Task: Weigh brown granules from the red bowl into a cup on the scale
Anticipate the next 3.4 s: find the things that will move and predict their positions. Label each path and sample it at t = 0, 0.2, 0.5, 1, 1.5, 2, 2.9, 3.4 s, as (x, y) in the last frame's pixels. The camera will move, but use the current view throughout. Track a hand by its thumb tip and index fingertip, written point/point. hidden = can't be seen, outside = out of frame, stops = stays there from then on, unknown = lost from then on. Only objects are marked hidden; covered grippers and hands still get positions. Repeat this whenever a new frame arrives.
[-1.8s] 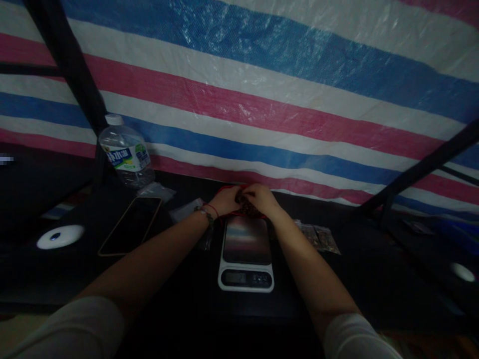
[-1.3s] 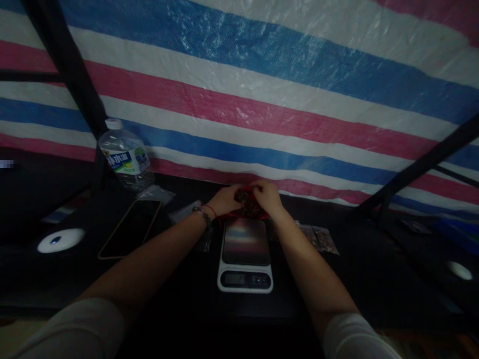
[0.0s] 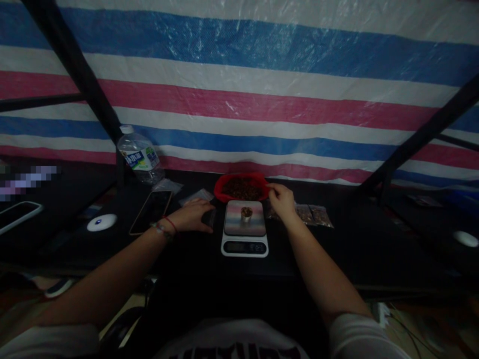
small translucent plastic cup: (210, 216) (211, 211) (232, 191) (235, 187) (215, 192) (219, 196) (221, 199) (222, 200)
left hand: (212, 232)/(217, 212) (215, 223)/(218, 205) (239, 203)/(241, 181) (245, 198)/(246, 176) (226, 198)/(226, 190) (227, 201)/(227, 189) (232, 206)/(231, 187) (233, 208)/(233, 197)
right hand: (272, 190)/(264, 186) (272, 190)/(265, 186) (251, 189)/(245, 188) (233, 191)/(234, 190) (265, 187)/(261, 190) (265, 197)/(260, 198) (249, 227)/(243, 206) (247, 215)/(243, 205)

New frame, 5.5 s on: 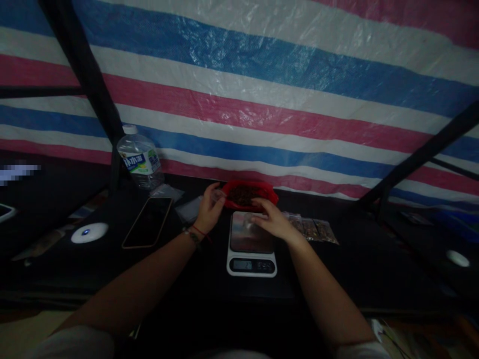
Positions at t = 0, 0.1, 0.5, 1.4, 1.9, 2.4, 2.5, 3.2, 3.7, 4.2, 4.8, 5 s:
small clear weighing cup: (250, 221) (250, 221) (250, 221) (250, 221) (250, 221) (251, 204) (248, 191) (244, 195) stops
small translucent plastic cup: hidden (217, 197) (224, 201) (223, 205) (221, 234) stops
right hand: (252, 218)/(251, 202) (257, 205)/(251, 196) (236, 206)/(232, 199) (247, 207)/(240, 201) (249, 205)/(243, 202) (248, 203)/(245, 201) (252, 200)/(246, 197) (248, 197)/(242, 193) (248, 192)/(246, 191) (255, 204)/(252, 203) (253, 206)/(250, 206) (250, 204)/(247, 200)

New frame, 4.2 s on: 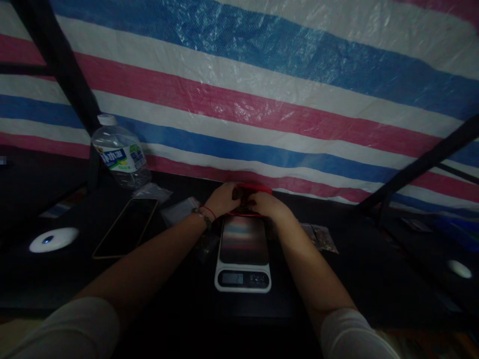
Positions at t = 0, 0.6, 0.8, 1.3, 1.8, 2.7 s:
right hand: (250, 207)/(246, 206) (248, 209)/(245, 209) (244, 207)/(241, 202) (247, 206)/(243, 206) (242, 198)/(236, 193) (250, 189)/(242, 187)

